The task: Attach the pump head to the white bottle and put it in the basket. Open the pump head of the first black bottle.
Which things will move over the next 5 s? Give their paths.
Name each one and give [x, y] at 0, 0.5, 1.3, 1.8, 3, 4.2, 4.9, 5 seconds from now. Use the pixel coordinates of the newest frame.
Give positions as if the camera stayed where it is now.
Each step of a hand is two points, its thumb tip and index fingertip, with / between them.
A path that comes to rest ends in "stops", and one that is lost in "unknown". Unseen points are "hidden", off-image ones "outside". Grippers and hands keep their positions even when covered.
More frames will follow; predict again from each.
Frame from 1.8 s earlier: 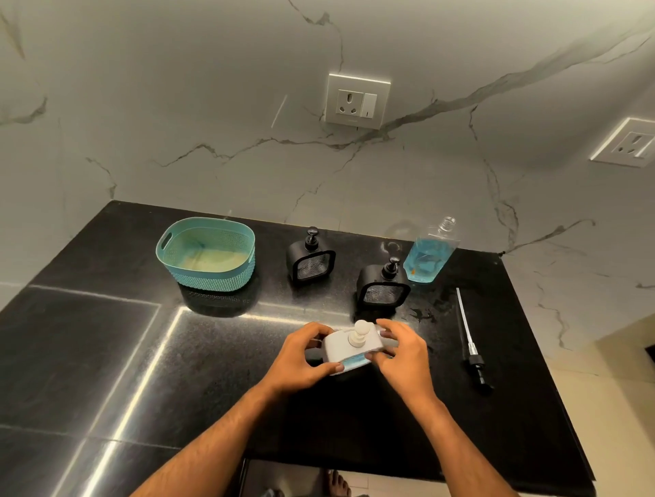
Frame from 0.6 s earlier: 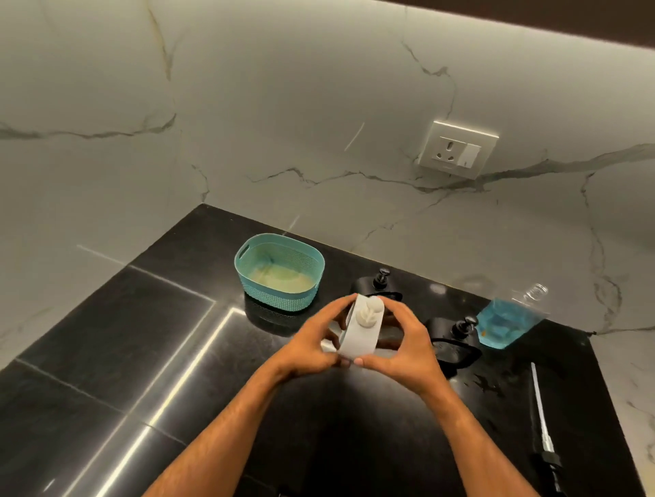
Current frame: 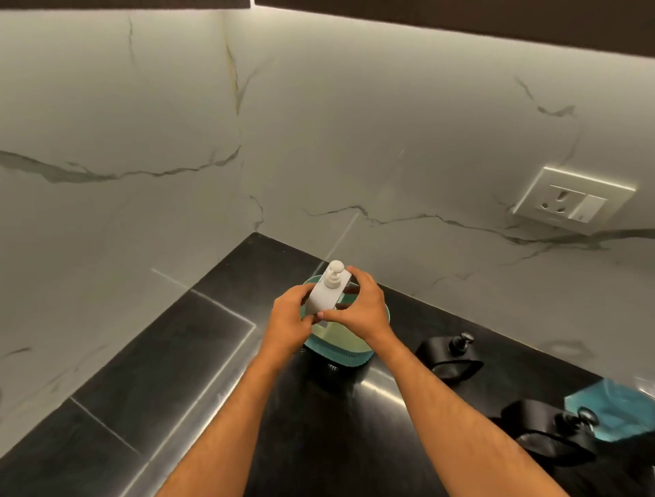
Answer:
white pump bottle: [327, 292] [320, 299] [319, 299] [319, 299] [321, 304] stops
black square dispenser bottle: [548, 430] [548, 430] [548, 430] [548, 430] [550, 431] outside outside outside
black pump head with short tube: [576, 421] [576, 421] [576, 421] [576, 421] [555, 413] outside outside outside
left hand: [322, 318]/[320, 289] [312, 325]/[307, 284] [318, 314]/[313, 285] [318, 316]/[309, 283] [557, 447]/[537, 391] outside outside outside
right hand: [318, 313]/[346, 269] [311, 320]/[336, 281] [309, 320]/[332, 284] [314, 321]/[338, 278] [566, 459]/[588, 423] outside/[532, 484] outside/[530, 494] outside

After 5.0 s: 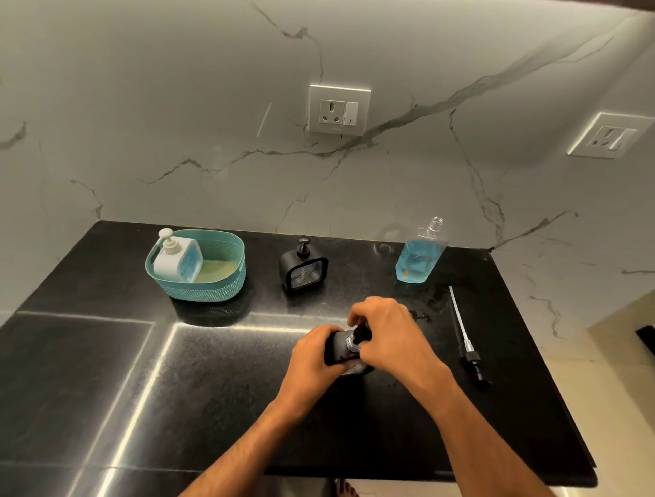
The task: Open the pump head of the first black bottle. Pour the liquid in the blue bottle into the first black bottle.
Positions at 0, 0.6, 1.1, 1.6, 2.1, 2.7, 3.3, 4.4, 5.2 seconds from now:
black square dispenser bottle: [345, 349] [345, 346] [345, 349] [344, 342] [345, 341] [348, 313] [359, 274] [355, 286] [349, 325]
black pump head with short tube: [360, 334] [381, 328] [407, 329] [402, 363] [400, 367] stops
clear bottle of blue liquid: [421, 255] [421, 255] [421, 255] [421, 255] [421, 255] [421, 255] [418, 257] [423, 260] [416, 310]
left hand: [359, 363]/[346, 337] [363, 364]/[335, 337] [366, 378]/[339, 343] [369, 368]/[340, 341] [370, 370]/[339, 356] [371, 335]/[343, 324] [381, 291]/[356, 282] [377, 302]/[350, 299] [371, 347]/[343, 331]
right hand: [365, 342]/[349, 325] [367, 335]/[366, 320] [394, 338]/[402, 325] [388, 373]/[403, 363] [382, 372]/[402, 357] [411, 310]/[430, 291] [416, 264]/[434, 236] [409, 267]/[431, 243] [399, 323]/[409, 290]

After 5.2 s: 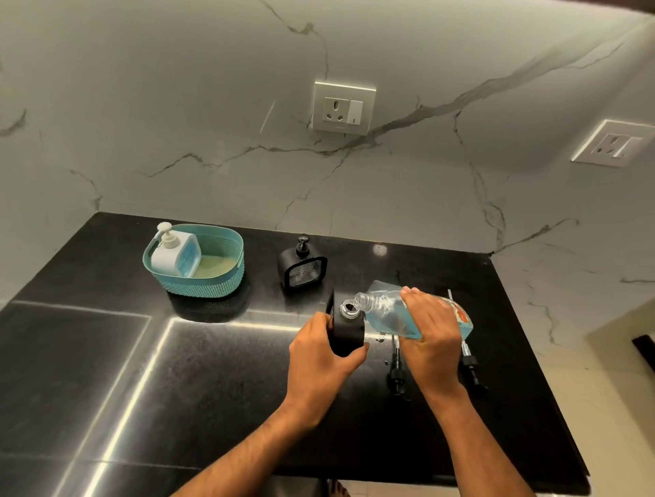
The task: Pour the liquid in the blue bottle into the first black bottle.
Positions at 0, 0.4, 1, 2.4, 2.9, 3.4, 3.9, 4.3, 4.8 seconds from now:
clear bottle of blue liquid: [414, 313] [426, 317] [431, 316] [429, 312] stops

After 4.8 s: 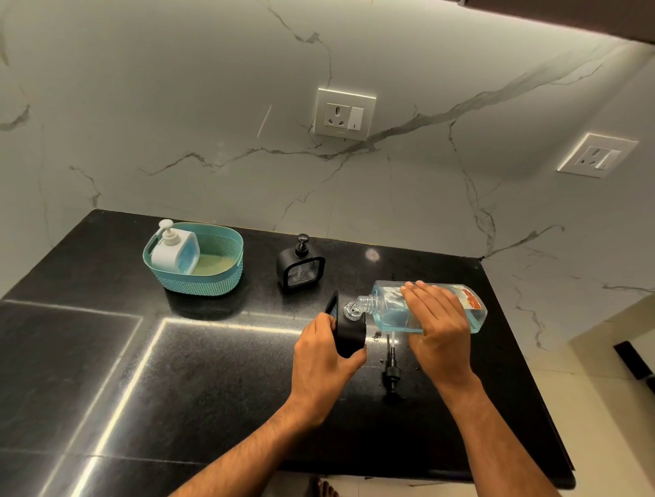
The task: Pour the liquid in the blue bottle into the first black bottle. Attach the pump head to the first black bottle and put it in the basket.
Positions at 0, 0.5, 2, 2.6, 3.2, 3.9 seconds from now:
black square dispenser bottle: [348, 324] [348, 323] [342, 309] [344, 299] [340, 304] [344, 334]
clear bottle of blue liquid: [426, 307] [423, 308] [413, 257] [403, 255] stops
left hand: [368, 349]/[343, 332] [367, 349]/[342, 331] [359, 331]/[337, 318] [359, 320]/[339, 308] [347, 327]/[331, 310] [327, 349]/[328, 322]
right hand: [401, 324]/[409, 287] [398, 326]/[408, 288] [407, 264]/[423, 242] [398, 262]/[411, 239] [406, 296]/[414, 292] [390, 373]/[399, 361]

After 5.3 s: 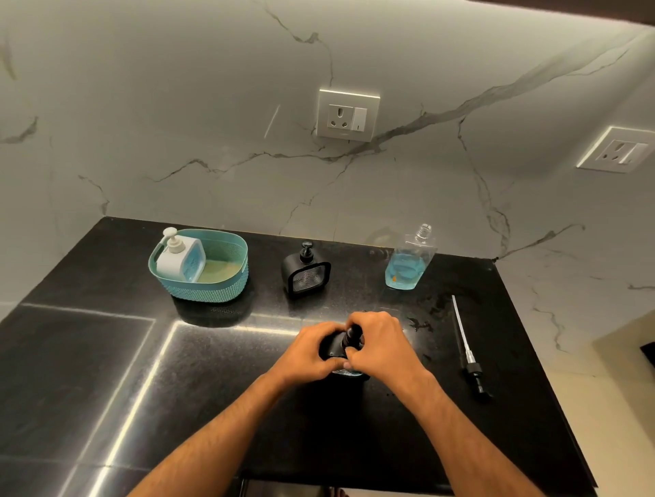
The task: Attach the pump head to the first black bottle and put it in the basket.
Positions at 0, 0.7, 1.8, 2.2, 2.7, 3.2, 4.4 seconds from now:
black square dispenser bottle: [341, 353] [341, 351] [337, 349] [340, 349] [350, 351] [341, 347] [206, 246]
black pump head with short tube: [353, 335] [352, 335] [353, 335] [354, 334] [355, 335] [346, 332] [207, 216]
left hand: [355, 360]/[350, 327] [357, 357]/[349, 328] [347, 353]/[349, 329] [351, 357]/[348, 327] [335, 367]/[339, 328] [335, 377]/[327, 354] [195, 266]/[189, 251]
right hand: [349, 353]/[352, 336] [347, 357]/[363, 306] [338, 340]/[359, 346] [341, 345]/[357, 347] [344, 359]/[370, 336] [338, 364]/[349, 344] [202, 260]/[213, 211]

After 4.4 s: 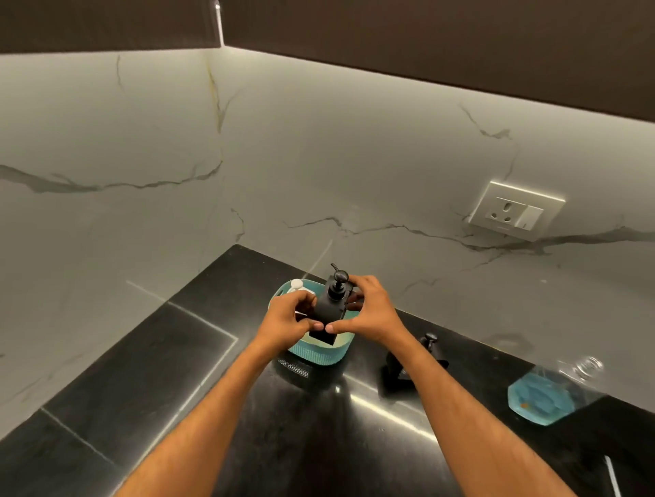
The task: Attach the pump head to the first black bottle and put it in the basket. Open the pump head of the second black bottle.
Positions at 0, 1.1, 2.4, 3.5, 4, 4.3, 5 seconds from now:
black square dispenser bottle: [330, 312] [315, 314] [316, 320] stops
black pump head with short tube: [339, 282] [315, 297] stops
black square dispenser bottle: [422, 360] [422, 360] [424, 360] [456, 482] stops
left hand: [314, 328]/[313, 311] [302, 329]/[307, 315] [418, 372]/[410, 346] [446, 493]/[446, 464] [446, 496]/[449, 469] [442, 491]/[446, 473] [444, 492]/[448, 463]
right hand: [326, 328]/[344, 277] [303, 332]/[323, 297] [430, 374]/[436, 340] [458, 489]/[464, 467] [460, 496]/[451, 446] [459, 494]/[451, 435] [474, 476]/[472, 461]

